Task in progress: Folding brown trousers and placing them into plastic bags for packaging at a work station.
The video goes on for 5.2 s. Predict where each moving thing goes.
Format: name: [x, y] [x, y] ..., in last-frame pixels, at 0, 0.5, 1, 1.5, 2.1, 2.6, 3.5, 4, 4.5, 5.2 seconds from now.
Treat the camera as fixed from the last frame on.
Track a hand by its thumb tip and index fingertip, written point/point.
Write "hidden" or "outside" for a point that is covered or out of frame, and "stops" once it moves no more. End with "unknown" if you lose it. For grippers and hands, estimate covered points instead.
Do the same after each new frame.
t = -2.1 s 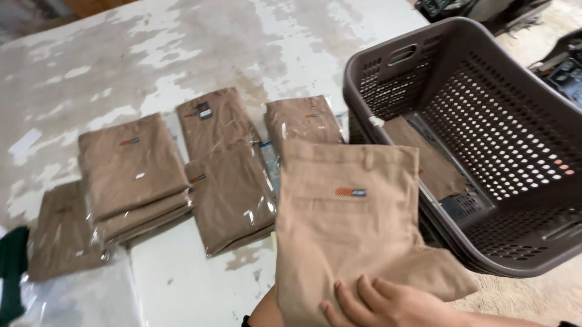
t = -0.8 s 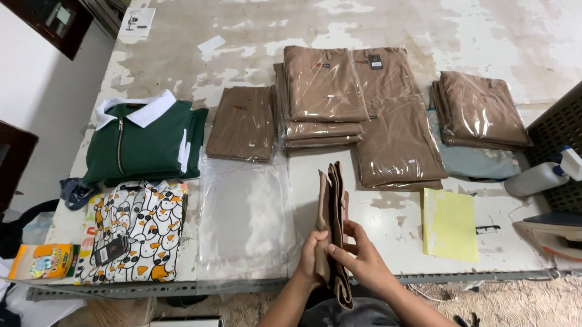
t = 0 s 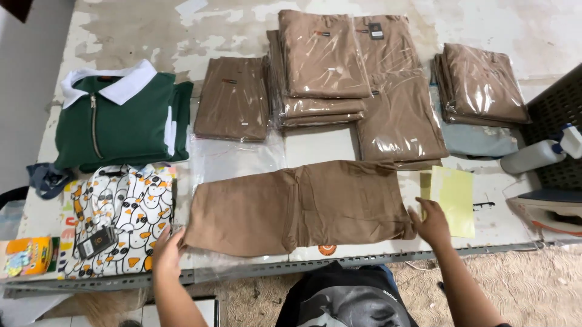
brown trousers: [298, 209] [300, 208] [309, 207] [319, 206] [319, 211] [315, 214] [318, 212] [315, 216] [312, 213] [304, 213]
left hand: [184, 227]/[168, 227] [324, 229]/[326, 218] [393, 233]/[386, 226] [365, 234]/[366, 250] [350, 232]/[354, 233] [352, 260]/[348, 248] [355, 240]/[338, 226] [363, 269]/[343, 237] [376, 245]/[373, 244] [370, 250]/[371, 245]
right hand: [408, 211]/[415, 198] [381, 246]/[382, 247] [429, 225]/[424, 221] [400, 223]/[401, 224] [396, 234]/[400, 231] [376, 269]/[369, 253] [369, 182]/[365, 171] [378, 227]/[371, 186] [351, 215]/[346, 188] [377, 198]/[377, 190]

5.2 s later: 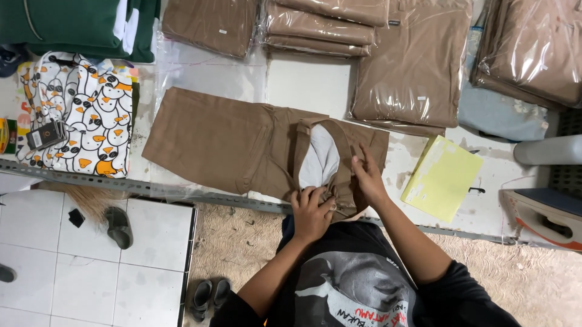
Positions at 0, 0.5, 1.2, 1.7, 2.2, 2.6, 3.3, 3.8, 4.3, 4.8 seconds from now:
left hand: [331, 207]/[334, 202] [330, 204]/[333, 198] [334, 213]/[330, 199] [339, 208]/[326, 218] [328, 215]/[324, 215] [330, 223]/[330, 226] [337, 226]/[334, 228] [335, 227]/[334, 226] [335, 222]/[333, 226] [327, 217]/[328, 221]
right hand: [354, 155]/[360, 145] [337, 198]/[341, 168] [341, 184]/[349, 166] [336, 208]/[341, 179] [338, 202]/[345, 187] [327, 211]/[332, 210] [334, 212]/[340, 205] [334, 210]/[338, 197] [338, 210]/[342, 197] [335, 212]/[340, 202]

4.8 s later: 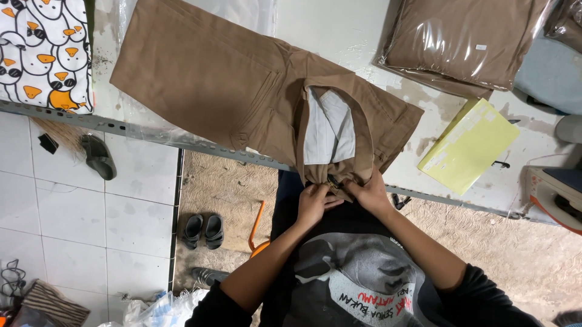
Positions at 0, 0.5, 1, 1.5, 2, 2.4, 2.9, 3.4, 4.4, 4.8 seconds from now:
brown trousers: [271, 95] [272, 93] [272, 95] [272, 97] [272, 99] [279, 102] [284, 105] stops
left hand: [331, 183]/[331, 186] [331, 188]/[332, 189] [330, 189]/[329, 189] [340, 191]/[332, 189] [338, 192]/[335, 194] [328, 191]/[327, 191] [320, 171]/[317, 174] [325, 176]/[315, 163] [326, 170]/[313, 155] [317, 169]/[308, 159]
right hand: [342, 180]/[349, 169] [338, 176]/[347, 174] [345, 171]/[346, 169] [345, 179]/[341, 171] [358, 177]/[342, 169] [341, 198]/[342, 180] [335, 199]/[338, 201] [324, 207]/[325, 207] [331, 201]/[334, 201] [337, 180]/[328, 182]

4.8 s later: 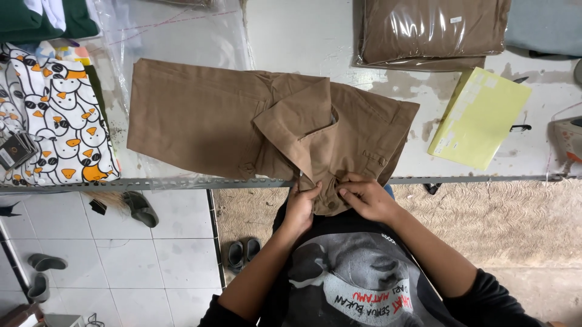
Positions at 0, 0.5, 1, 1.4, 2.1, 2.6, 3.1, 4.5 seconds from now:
left hand: [323, 180]/[313, 172] [333, 197]/[323, 170] [306, 175]/[329, 175] [332, 186]/[323, 172] [323, 180]/[314, 144] [322, 199]/[331, 185] [329, 201]/[327, 204] [342, 150]/[368, 132]
right hand: [341, 189]/[333, 192] [335, 200]/[327, 188] [341, 191]/[343, 186] [362, 153]/[360, 164] [329, 166]/[355, 156] [352, 153]/[365, 148] [335, 203]/[337, 197] [360, 169]/[358, 167]

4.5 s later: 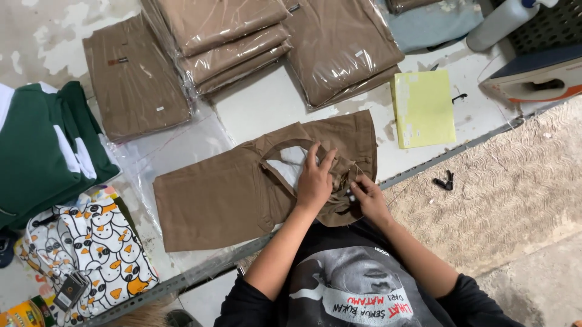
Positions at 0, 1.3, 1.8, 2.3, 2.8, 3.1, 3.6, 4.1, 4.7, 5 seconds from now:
brown trousers: [271, 183] [271, 182] [270, 183] [270, 183] [270, 181] [272, 185] [276, 186] [284, 184] [288, 183] [292, 185]
left hand: [323, 173]/[335, 150] [322, 181]/[326, 168] [318, 180]/[319, 179] [321, 183]/[321, 181] [264, 159]/[254, 152] [284, 169]/[265, 163] [289, 206]/[285, 196] [328, 192]/[321, 183] [359, 203]/[349, 199] [358, 200]/[352, 201]
right hand: [350, 184]/[348, 183] [333, 172]/[331, 182] [336, 177]/[330, 183] [338, 177]/[330, 182] [370, 176]/[365, 177] [333, 206]/[341, 193] [368, 205]/[365, 194] [381, 179]/[388, 182] [389, 185]/[395, 171] [389, 199]/[373, 198]

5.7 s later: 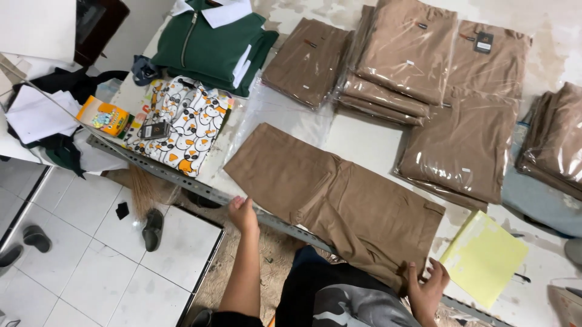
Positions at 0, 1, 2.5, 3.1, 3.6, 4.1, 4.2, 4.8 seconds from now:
brown trousers: [336, 204] [334, 199] [295, 162] [178, 90] [178, 90] hidden hidden hidden
left hand: [250, 198]/[240, 196] [235, 137]/[233, 140] [224, 187]/[210, 170] [199, 158]/[198, 157] [386, 231]/[384, 236] outside outside [489, 240]/[495, 243]
right hand: [413, 264]/[430, 261] [411, 245]/[411, 270] [303, 163]/[311, 161] [291, 170]/[296, 172] [415, 260]/[410, 260] outside outside outside

